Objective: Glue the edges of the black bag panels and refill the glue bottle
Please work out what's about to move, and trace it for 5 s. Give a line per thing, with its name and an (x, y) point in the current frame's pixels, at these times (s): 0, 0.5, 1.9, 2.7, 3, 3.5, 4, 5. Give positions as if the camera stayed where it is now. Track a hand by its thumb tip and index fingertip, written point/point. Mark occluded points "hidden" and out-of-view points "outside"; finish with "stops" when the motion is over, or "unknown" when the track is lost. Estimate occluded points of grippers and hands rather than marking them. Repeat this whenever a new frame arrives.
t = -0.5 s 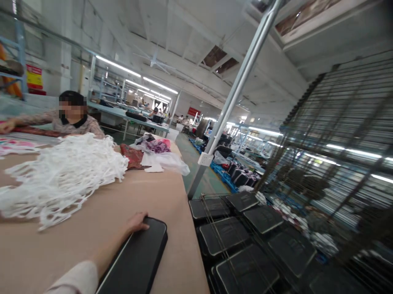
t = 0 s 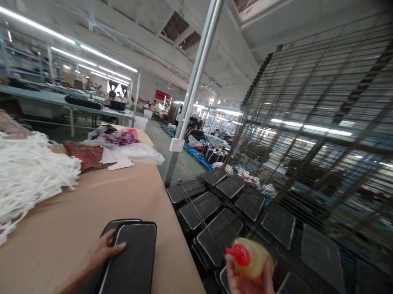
yellow glue bottle with red nozzle: (251, 260) (282, 277) outside (283, 277) (278, 279) (273, 276) (273, 286) (233, 251)
plain black bag panel: (130, 261) outside outside outside outside outside outside outside
left hand: (127, 242)/(124, 235) (153, 291)/(167, 266) outside outside/(170, 291) (166, 282)/(164, 285) (158, 262)/(151, 270) (147, 238)/(149, 245) (138, 229)/(141, 234)
right hand: (265, 260)/(251, 250) (305, 280)/(286, 262) outside/(277, 236) (306, 289)/(283, 249) outside/(276, 250) (287, 293)/(275, 255) outside/(285, 263) (242, 256)/(243, 231)

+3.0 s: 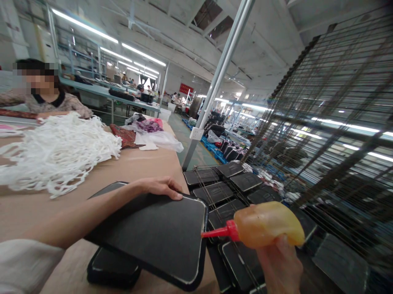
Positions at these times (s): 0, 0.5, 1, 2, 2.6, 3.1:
yellow glue bottle with red nozzle: (264, 226) (262, 229) (258, 228) (232, 205) (228, 204) (225, 207)
plain black bag panel: (150, 233) (147, 222) (139, 225) (148, 225) (155, 220) (161, 216)
left hand: (183, 200)/(181, 206) (179, 193)/(173, 199) (172, 183)/(171, 190) (166, 178)/(166, 185) (167, 176)/(167, 182) (168, 174)/(166, 180)
right hand: (278, 233)/(269, 212) (269, 236)/(269, 219) (263, 233)/(273, 219) (237, 205)/(243, 195) (229, 210)/(235, 200) (220, 216)/(230, 213)

